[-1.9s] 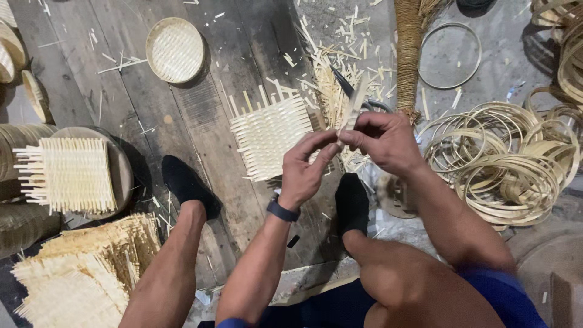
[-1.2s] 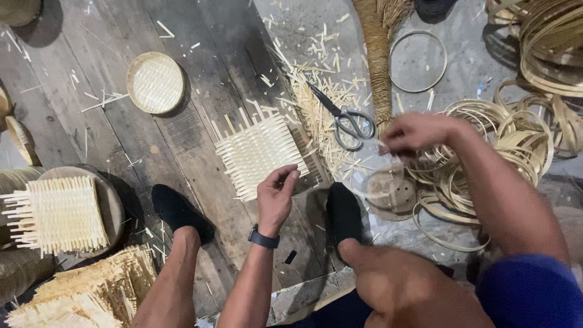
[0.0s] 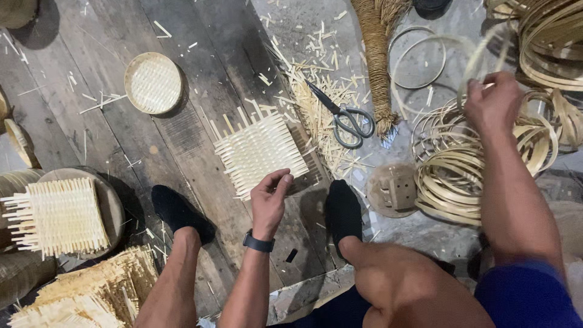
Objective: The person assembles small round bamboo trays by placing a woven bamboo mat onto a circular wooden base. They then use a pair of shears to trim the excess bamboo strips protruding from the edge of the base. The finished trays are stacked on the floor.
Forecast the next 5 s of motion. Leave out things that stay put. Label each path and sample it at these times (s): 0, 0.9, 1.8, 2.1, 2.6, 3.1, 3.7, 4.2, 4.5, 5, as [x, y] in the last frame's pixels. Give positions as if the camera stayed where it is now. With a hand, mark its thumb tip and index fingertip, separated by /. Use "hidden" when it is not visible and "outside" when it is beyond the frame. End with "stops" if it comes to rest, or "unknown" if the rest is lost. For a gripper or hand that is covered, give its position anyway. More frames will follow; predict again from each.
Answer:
thin bamboo ring: [485, 66] [410, 79] [300, 194] [307, 200] [258, 167] [265, 202] [269, 159] stops
left hand: [287, 178]/[288, 171] [286, 164]/[284, 155] [242, 135]/[285, 159] [236, 145]/[278, 167] [204, 174]/[218, 179] [205, 177]/[207, 200] [236, 164]/[235, 165] [243, 168]/[238, 165] stops
right hand: [472, 86]/[483, 79] [410, 106]/[408, 103] [277, 175]/[268, 163] [275, 175]/[265, 167] [297, 136]/[296, 152] [263, 158]/[284, 174] [289, 141]/[293, 137] [291, 141]/[294, 134] [296, 143]/[299, 138] [298, 144]/[301, 138]

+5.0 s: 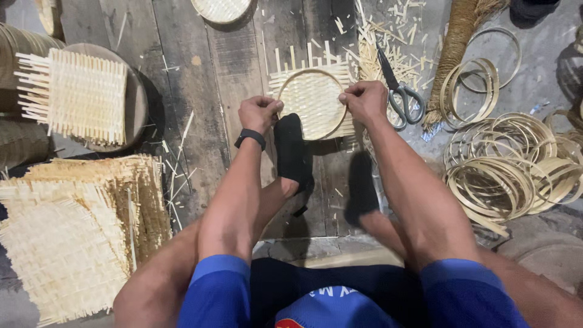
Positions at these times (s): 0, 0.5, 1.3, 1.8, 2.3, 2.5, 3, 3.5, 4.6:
woven bamboo mat: [312, 102] [312, 102] [318, 100] [319, 97] [308, 101] [307, 101] [308, 105] [304, 107] [324, 117]
left hand: [280, 102]/[275, 104] [282, 93]/[272, 83] [305, 67]/[304, 64] [304, 65]/[299, 68] [300, 67]/[295, 74] [299, 68]/[296, 70] [281, 87]/[269, 80] [278, 97]/[281, 100] [336, 128]/[306, 96]
right hand: [343, 97]/[347, 93] [339, 99]/[343, 104] [314, 132]/[315, 131] [310, 132]/[310, 143] [312, 64]/[317, 70] [313, 64]/[311, 71] [283, 78]/[297, 77] [289, 65]/[297, 54] [394, 125]/[405, 106]

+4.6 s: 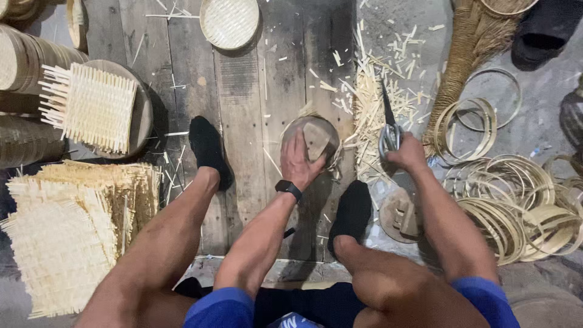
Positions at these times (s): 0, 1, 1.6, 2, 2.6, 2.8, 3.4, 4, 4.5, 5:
woven bamboo mat: [311, 146] [320, 132] [326, 133] [325, 131] stops
round wooden base: [311, 143] [320, 131] [326, 133] [324, 132] [325, 129] [326, 130] [325, 133] [321, 129] stops
metal shears: [390, 123] [371, 133] [369, 129] [370, 125] [377, 127] [375, 128] stops
left hand: [324, 156]/[297, 124] [331, 148]/[316, 117] [339, 151]/[330, 116] [327, 158]/[335, 120] [336, 149]/[330, 109] [333, 154]/[335, 111] [329, 147]/[332, 109] [336, 149]/[319, 106] [340, 144]/[320, 105] [333, 152]/[334, 110]
right hand: [388, 156]/[401, 138] [377, 144]/[390, 138] [378, 145]/[396, 135] [377, 140]/[395, 129] [386, 142]/[399, 141] [382, 143]/[403, 131] [380, 139]/[394, 131] [383, 141]/[397, 134] [380, 138]/[393, 132] [379, 138]/[394, 129]

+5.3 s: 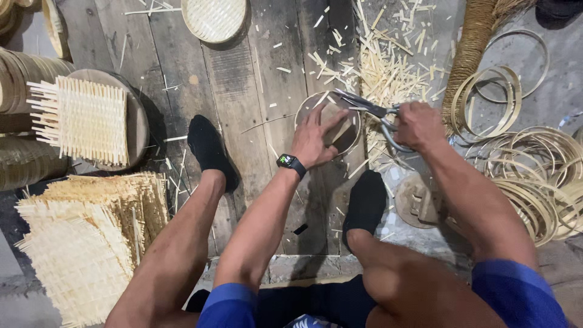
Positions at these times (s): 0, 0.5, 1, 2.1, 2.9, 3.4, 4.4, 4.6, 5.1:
woven bamboo mat: [328, 125] [329, 127] [337, 133] [339, 133] [333, 129] [328, 127] [298, 115] [270, 53] [213, 3]
round wooden base: [328, 125] [329, 127] [337, 134] [339, 133] [334, 130] [340, 130] [370, 141] [378, 140] [384, 132]
metal shears: [378, 112] [383, 111] [379, 95] stops
thin bamboo ring: [328, 125] [329, 127] [337, 133] [339, 133] [333, 129] [330, 128] [298, 115] [270, 53] [213, 3]
left hand: [332, 152]/[346, 109] [326, 152]/[337, 107] [324, 108]/[323, 102] [311, 143]/[308, 145] [328, 158]/[330, 163] [315, 138]/[310, 129] [320, 149]/[322, 131] [278, 103]/[280, 85] [236, 42]/[236, 32]
right hand: [390, 126]/[403, 118] [383, 126]/[404, 125] [383, 116]/[394, 107] [367, 135]/[368, 136] [358, 149]/[359, 150] [330, 152]/[360, 121] [387, 146]/[382, 132] [397, 146]/[392, 129] [402, 141]/[398, 128]

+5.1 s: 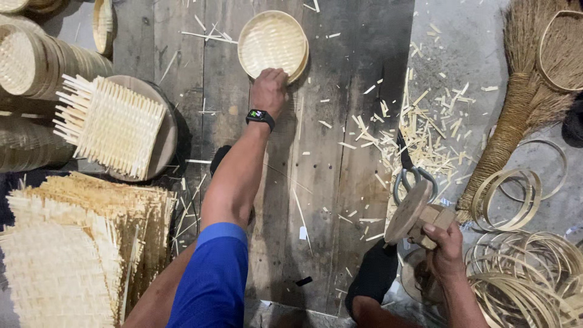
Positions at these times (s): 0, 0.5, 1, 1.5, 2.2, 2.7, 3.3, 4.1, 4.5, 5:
round wooden base: [414, 214] [385, 208] [346, 193] [341, 187] [341, 187] [341, 187] hidden hidden hidden hidden
stack of woven bamboo mats: [115, 124] [115, 124] [115, 124] [109, 124] [183, 128] [187, 125] [195, 132] stops
woven bamboo mat: hidden hidden hidden hidden hidden hidden [325, 181] [343, 186] [343, 184] [348, 183]
left hand: [282, 85]/[285, 76] [325, 146]/[316, 125] [281, 163]/[264, 140] [149, 164]/[114, 150] [194, 177]/[189, 172] [179, 162]/[179, 163] [276, 182]/[268, 174] [307, 185]/[304, 183] [307, 186]/[305, 185] [293, 175]/[276, 164]
right hand: [431, 228]/[426, 210] [406, 224]/[394, 200] [362, 211]/[359, 205] [366, 216]/[356, 221] [366, 219]/[354, 223] [370, 220]/[358, 222] [411, 202]/[384, 199] [373, 199]/[380, 196] [383, 197]/[388, 190] [502, 220]/[504, 217]

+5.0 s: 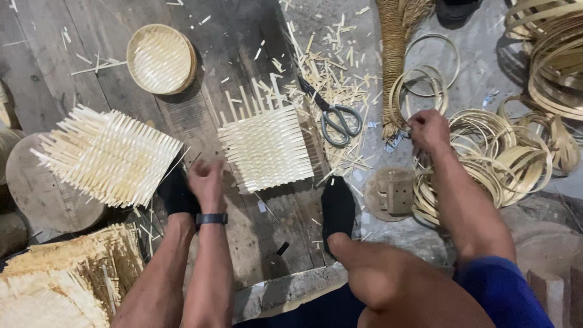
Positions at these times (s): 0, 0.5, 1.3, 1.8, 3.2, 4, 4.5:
thin bamboo ring: [419, 98] [287, 154] [300, 174] [316, 199] [272, 144] [276, 143] [278, 143]
left hand: [219, 160]/[203, 158] [236, 129]/[259, 127] [213, 184]/[232, 193] [204, 175]/[255, 194] [207, 155]/[215, 154] [242, 162]/[235, 158] [244, 163]/[236, 160]
right hand: [413, 123]/[415, 120] [347, 193]/[328, 191] [229, 190]/[232, 183] [235, 208]/[235, 205] [286, 147]/[289, 137] [295, 144]/[300, 135] [299, 143]/[304, 134]

